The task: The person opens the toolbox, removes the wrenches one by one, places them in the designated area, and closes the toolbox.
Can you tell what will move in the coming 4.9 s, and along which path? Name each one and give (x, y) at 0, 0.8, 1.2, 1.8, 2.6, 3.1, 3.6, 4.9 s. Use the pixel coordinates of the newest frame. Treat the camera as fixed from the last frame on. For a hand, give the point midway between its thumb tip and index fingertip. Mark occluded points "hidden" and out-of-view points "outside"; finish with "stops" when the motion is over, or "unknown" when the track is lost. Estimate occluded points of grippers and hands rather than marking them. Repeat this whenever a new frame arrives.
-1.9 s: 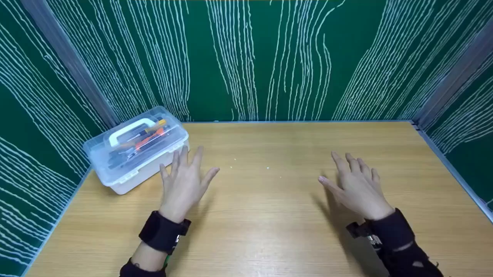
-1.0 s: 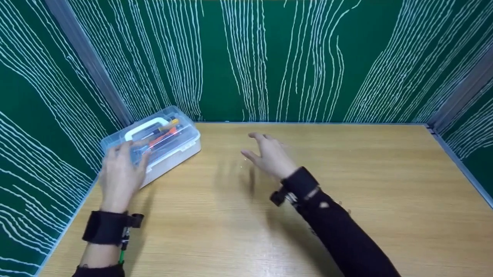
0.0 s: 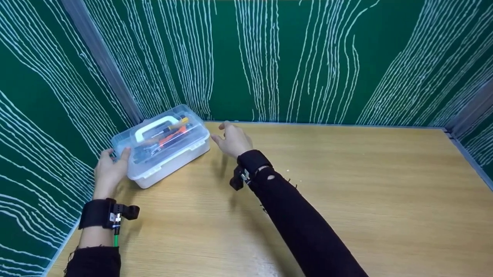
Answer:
clear plastic toolbox with white handle: (161, 145) (161, 145) (164, 148) (171, 151) (186, 152) (200, 153) (219, 156) (260, 165)
left hand: (126, 146) (130, 147) (134, 149) (141, 152) (157, 152) (170, 152) (188, 152) (229, 153)
right hand: (226, 130) (212, 122) (215, 122) (221, 126) (236, 132) (251, 136) (270, 143) (318, 164)

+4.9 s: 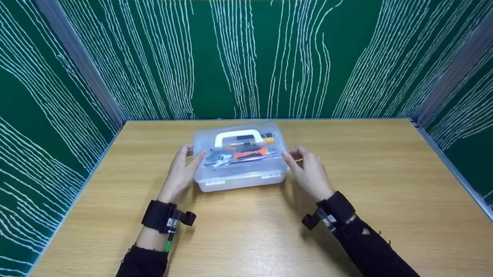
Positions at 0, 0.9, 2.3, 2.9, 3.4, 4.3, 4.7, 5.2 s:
clear plastic toolbox with white handle: (240, 155) (260, 164) (263, 164) (267, 169) (274, 175) (275, 180) stops
left hand: (211, 147) (231, 148) (230, 159) (232, 152) (238, 146) (250, 138) (256, 137) (256, 137)
right hand: (295, 154) (316, 173) (317, 143) (325, 160) (330, 184) (324, 209) (321, 212) (321, 212)

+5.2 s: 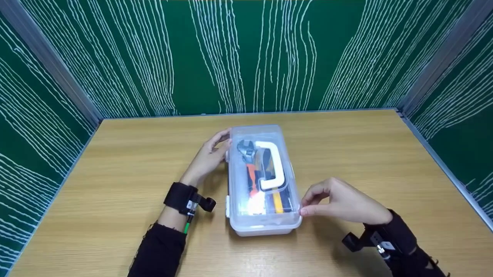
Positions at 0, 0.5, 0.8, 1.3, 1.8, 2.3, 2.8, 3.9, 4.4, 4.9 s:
left hand: (241, 133) (240, 135) (237, 138) (268, 176) (290, 206) stops
right hand: (310, 210) (313, 203) (313, 184) (303, 163) (298, 165) (298, 167) (298, 168) (300, 168) stops

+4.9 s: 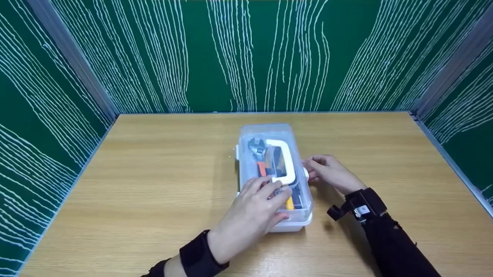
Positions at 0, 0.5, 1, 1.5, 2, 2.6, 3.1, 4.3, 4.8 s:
left hand: (301, 203) (286, 183) (266, 178) (267, 178) (267, 178) (267, 178) (267, 189) (279, 188) (280, 189)
right hand: (312, 165) (314, 165) (320, 165) (320, 170) (314, 175) (309, 178) (311, 167) (319, 167) (320, 165)

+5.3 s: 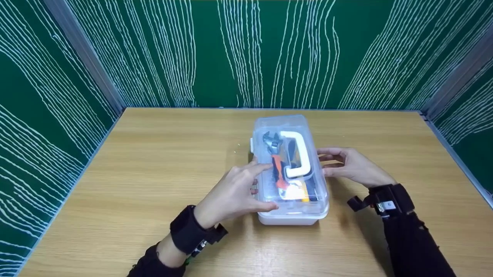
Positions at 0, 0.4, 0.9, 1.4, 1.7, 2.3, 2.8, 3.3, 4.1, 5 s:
left hand: (285, 184) (283, 183) (284, 179) (309, 192) (317, 198) (318, 191) (317, 192) (317, 192) (316, 190) (309, 191)
right hand: (326, 161) (326, 157) (321, 147) (320, 142) (321, 142) (320, 142) (319, 146) (319, 151) (320, 154) (320, 155)

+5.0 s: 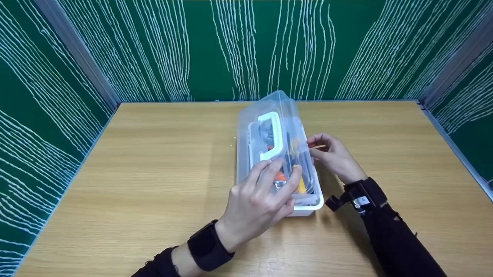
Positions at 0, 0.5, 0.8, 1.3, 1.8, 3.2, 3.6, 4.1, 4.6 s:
clear plastic toolbox with white handle: (278, 157) (278, 157) (277, 157) (275, 157) (275, 158) (271, 158) (267, 158) (262, 159) (259, 160)
left hand: (304, 181) (301, 181) (300, 181) (299, 180) (296, 180) (257, 171) (240, 170) (228, 166) (213, 169)

